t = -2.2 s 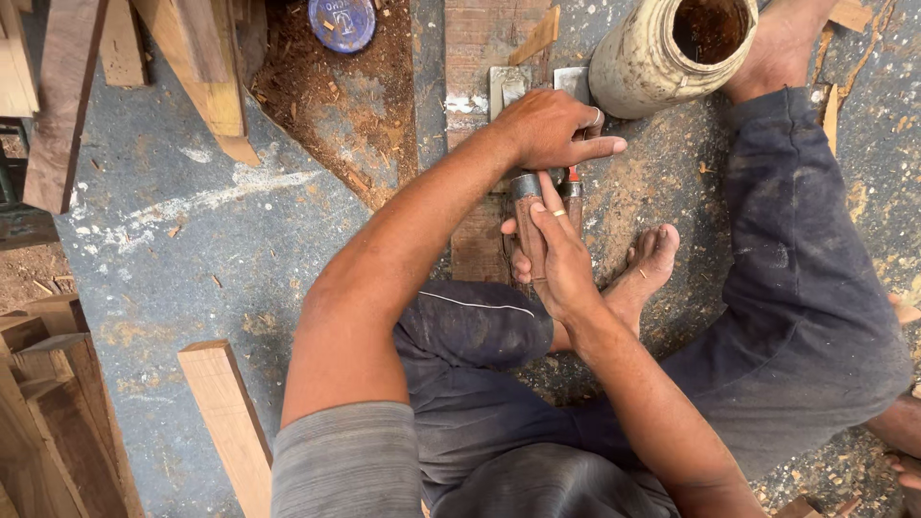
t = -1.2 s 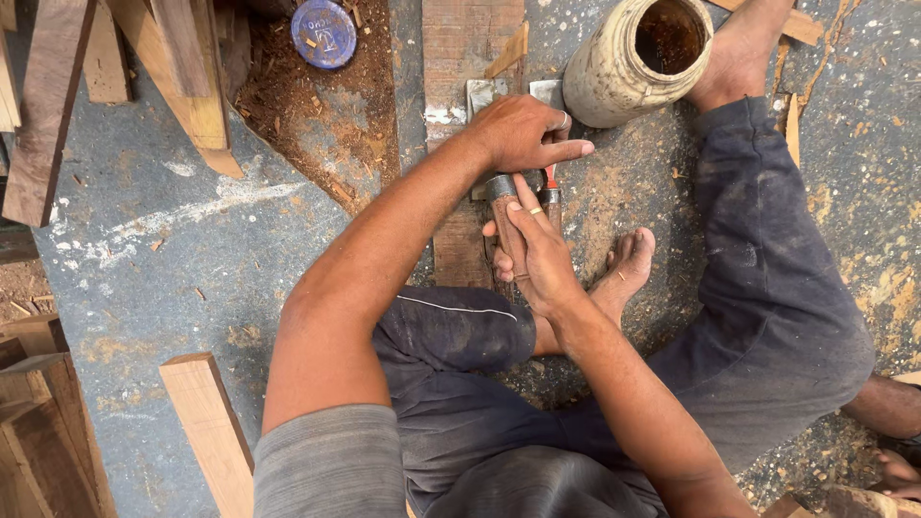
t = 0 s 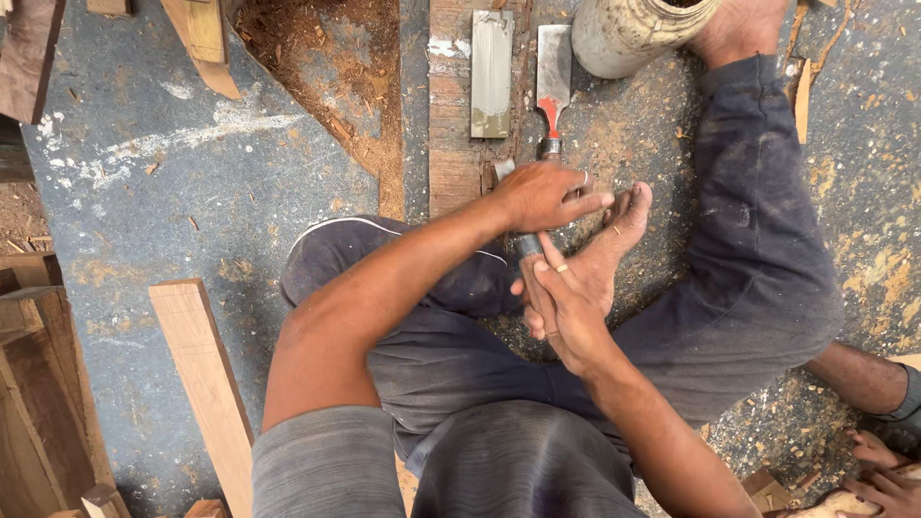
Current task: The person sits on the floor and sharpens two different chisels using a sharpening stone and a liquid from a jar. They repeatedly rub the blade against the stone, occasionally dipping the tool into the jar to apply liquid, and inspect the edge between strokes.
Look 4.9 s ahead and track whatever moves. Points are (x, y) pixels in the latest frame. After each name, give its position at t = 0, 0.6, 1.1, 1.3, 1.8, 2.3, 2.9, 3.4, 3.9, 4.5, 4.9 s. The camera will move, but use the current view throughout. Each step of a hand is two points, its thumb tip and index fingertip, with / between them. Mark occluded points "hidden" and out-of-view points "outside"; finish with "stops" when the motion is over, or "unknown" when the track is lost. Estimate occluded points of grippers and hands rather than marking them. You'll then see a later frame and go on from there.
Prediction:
narrow chisel with wooden handle: (525, 239) (596, 184) (598, 124) (592, 88) (600, 99) (588, 122) (578, 152) (592, 197) (613, 113) (606, 44) (612, 61)
left hand: (611, 204)/(579, 203) (626, 143)/(594, 146) (620, 79)/(594, 94) (611, 52)/(594, 59) (617, 61)/(595, 66) (609, 97)/(602, 86) (600, 124)/(614, 99) (612, 156)/(619, 133) (626, 142)/(624, 84) (614, 43)/(597, 41) (609, 64)/(599, 65)
right hand: (542, 270)/(544, 239) (626, 210)/(626, 176) (627, 147)/(628, 117) (622, 121)/(624, 89) (628, 123)/(632, 89) (611, 148)/(613, 113) (599, 171)/(597, 135) (617, 209)/(613, 174) (652, 136)/(648, 89) (647, 80)/(646, 29) (656, 88)/(650, 38)

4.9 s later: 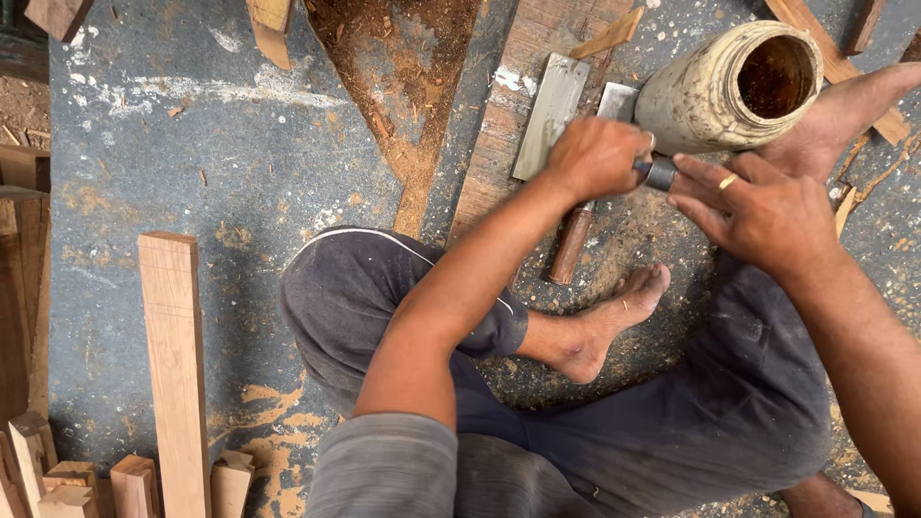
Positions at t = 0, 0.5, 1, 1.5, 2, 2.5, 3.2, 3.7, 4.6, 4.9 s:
narrow chisel with wooden handle: (643, 168) (636, 148) (653, 124) (647, 139) (653, 139) (648, 149) (616, 251) (633, 212) (626, 231) (633, 173)
left hand: (640, 167)/(630, 164) (637, 144)/(630, 137) (639, 126)/(640, 121) (653, 131)/(643, 129) (656, 137)/(642, 129) (643, 139)/(641, 131) (602, 248)/(621, 229) (666, 153)/(669, 141) (643, 191)/(644, 186) (662, 118)/(669, 114)
right hand: (678, 210)/(683, 162) (672, 186)/(681, 136) (681, 172)/(694, 120) (679, 177)/(694, 133) (680, 180)/(696, 129) (668, 194)/(688, 150) (648, 280)/(637, 271) (653, 241)/(653, 209) (650, 253)/(668, 213) (652, 204)/(655, 170)

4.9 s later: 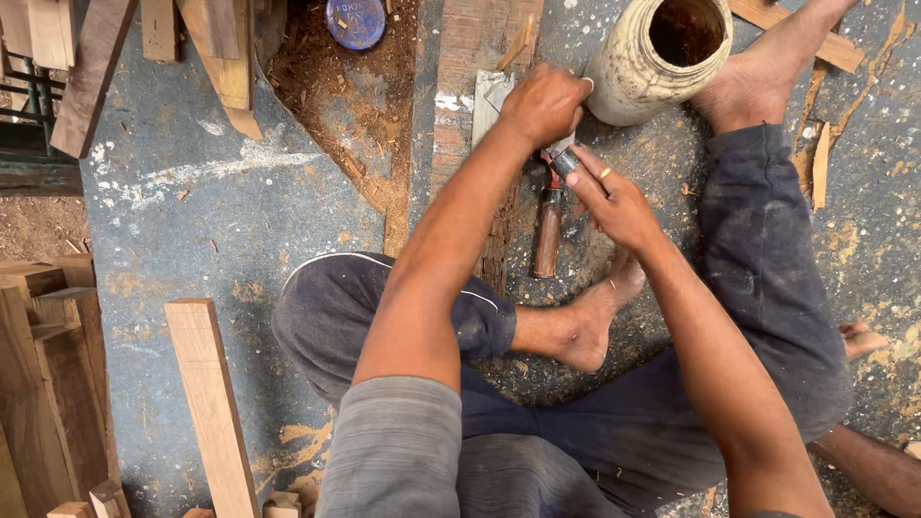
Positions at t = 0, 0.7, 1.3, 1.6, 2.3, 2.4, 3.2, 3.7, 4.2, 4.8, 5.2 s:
narrow chisel with wooden handle: (555, 155) (555, 247) (733, 306) (722, 276) (706, 278) (714, 292) (637, 401) (607, 442) (610, 434) (631, 281) (622, 300)
wide chisel with red neck: (554, 176) (554, 176) (554, 176) (554, 176) (554, 176) (554, 176) (554, 176) (554, 176) (554, 176) (538, 183) (532, 186)
dirty white plastic jar: (656, 56) (656, 56) (633, 82) (637, 131) (643, 140) (642, 133) (624, 131) stops
left hand: (570, 99)/(578, 94) (575, 195)/(581, 187) (637, 156)/(653, 35) (633, 212)/(677, 139) (627, 213)/(685, 161) (632, 200)/(683, 129) (599, 370)/(623, 340) (592, 493)/(593, 468) (594, 481)/(611, 456) (548, 258)/(545, 219) (550, 269)/(545, 235)
right hand: (572, 181)/(574, 148) (564, 265)/(567, 226) (708, 326)/(725, 287) (699, 292)/(735, 253) (691, 283)/(693, 251) (702, 311)/(705, 274) (640, 416)/(638, 365) (623, 441)/(619, 390) (622, 441)/(617, 394) (635, 310)/(665, 286) (627, 307)/(652, 288)

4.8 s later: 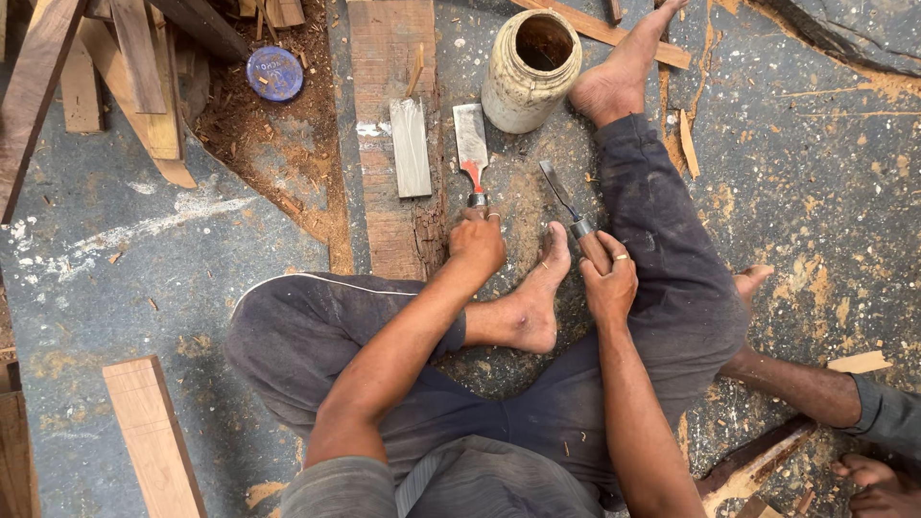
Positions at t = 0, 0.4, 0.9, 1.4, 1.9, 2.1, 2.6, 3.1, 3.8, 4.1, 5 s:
narrow chisel with wooden handle: (574, 217) (571, 231) (595, 229) stops
wide chisel with red neck: (475, 177) (471, 180) (541, 270) (565, 349) (566, 359) (566, 358) (560, 300) (558, 241) (595, 255) (577, 250) (551, 201)
dirty white plastic jar: (530, 70) (530, 70) (530, 70) (530, 70) (530, 70) (530, 70) (530, 70) (530, 70) (531, 92) (540, 118) (551, 139)
left hand: (500, 239)/(489, 207) (505, 249)/(493, 221) (535, 360)/(520, 314) (549, 315)/(548, 272) (560, 317)/(569, 293) (561, 314)/(570, 287) (515, 182)/(505, 160) (381, 138)/(360, 119) (538, 128)/(519, 33) (533, 175)/(546, 104) (528, 206)/(562, 159)
right hand: (587, 262)/(604, 235) (579, 258)/(595, 238) (541, 293)/(530, 255) (570, 382)/(537, 380) (569, 389)/(542, 387) (570, 388)/(540, 387) (556, 333)/(532, 317) (558, 318)/(583, 253) (582, 320)/(590, 296) (581, 311)/(586, 289) (543, 250)/(556, 231)

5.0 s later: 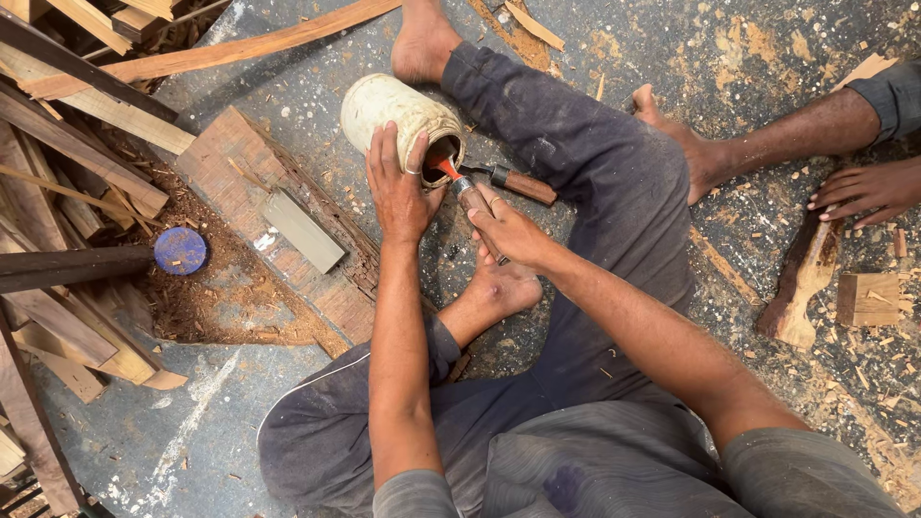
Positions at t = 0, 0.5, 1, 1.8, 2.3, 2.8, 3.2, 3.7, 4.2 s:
wide chisel with red neck: (449, 170) (443, 170) (442, 179) (459, 135) (450, 139) (455, 138) (459, 138) (458, 139) (466, 138)
dirty white plastic jar: (401, 127) (402, 121) (376, 119) (344, 127) stops
thin dark rectangular slab: hidden hidden hidden hidden hidden hidden (334, 105) (331, 106) (271, 191)
left hand: (443, 185)/(423, 133) (439, 182)/(422, 134) (411, 142)/(344, 113) (385, 119)/(342, 110) (380, 115)/(337, 104) (346, 82)/(330, 108) (320, 113)/(321, 102) (328, 107)/(313, 97) (221, 250)/(191, 244)
right hand: (471, 214)/(479, 186) (467, 211)/(470, 182) (488, 234)/(484, 189) (503, 211)/(500, 152) (497, 210)/(489, 152) (501, 208)/(494, 149) (504, 204)/(497, 146) (505, 205)/(497, 152) (513, 209)/(501, 152)

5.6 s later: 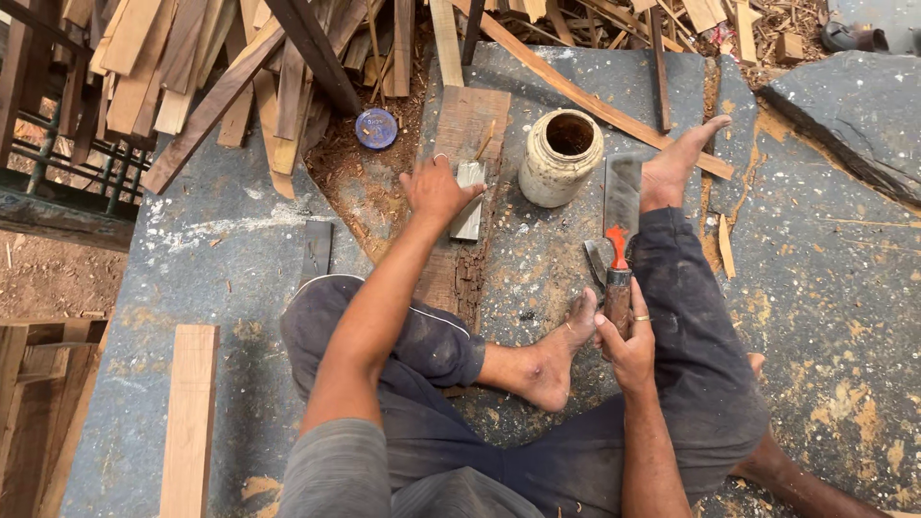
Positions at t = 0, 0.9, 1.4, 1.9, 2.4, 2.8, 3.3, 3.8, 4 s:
wide chisel with red neck: (617, 246) (619, 231) (614, 240) (605, 237) (595, 230) (592, 228) (590, 232) (599, 222) (600, 220)
dirty white plastic jar: (558, 158) (558, 158) (558, 158) (582, 148) (578, 167) (585, 179) (587, 182) (582, 162) (575, 141)
light grey sharpening stone: (468, 200) (466, 195) (479, 185) (472, 172) stops
left hand: (481, 186)/(441, 163) (474, 232)/(432, 195) (523, 202)/(489, 158) (579, 189)/(564, 118) (568, 222)/(581, 168) (565, 234)/(591, 192) (565, 242)/(592, 201) (577, 206)/(581, 145) (574, 178)/(556, 119)
right hand: (598, 318)/(629, 278) (601, 303)/(633, 264) (601, 309)/(630, 270) (602, 304)/(624, 273) (604, 276)/(613, 258) (592, 257)/(607, 245) (589, 260)/(602, 245) (600, 279)/(613, 256) (601, 278)/(616, 255)

